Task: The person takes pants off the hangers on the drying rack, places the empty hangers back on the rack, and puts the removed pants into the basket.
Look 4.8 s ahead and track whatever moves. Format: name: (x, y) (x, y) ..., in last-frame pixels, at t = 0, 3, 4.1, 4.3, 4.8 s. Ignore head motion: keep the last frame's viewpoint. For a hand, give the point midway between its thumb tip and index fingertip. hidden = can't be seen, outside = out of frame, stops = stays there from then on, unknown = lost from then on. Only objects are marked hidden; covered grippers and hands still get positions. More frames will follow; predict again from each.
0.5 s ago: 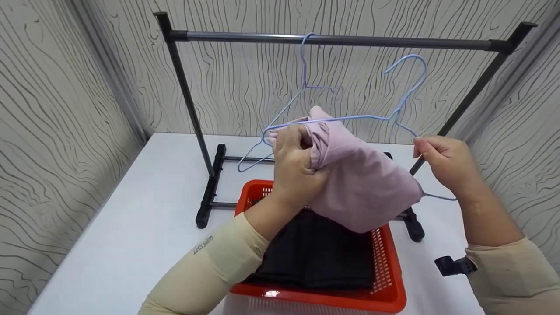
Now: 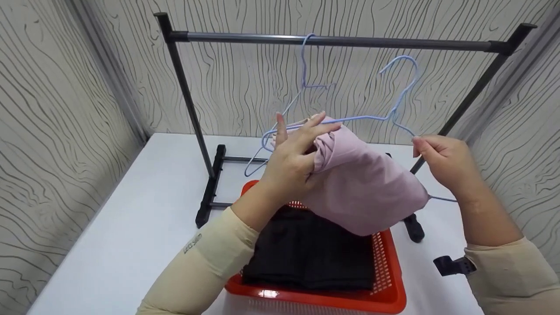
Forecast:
pink pants: (366, 181) (391, 168) (361, 220) (349, 224) (330, 232)
light blue wire hanger: (385, 120) hidden (432, 101) (432, 102) (428, 103)
left hand: (343, 169) (336, 144) (331, 185) (320, 192) (295, 205)

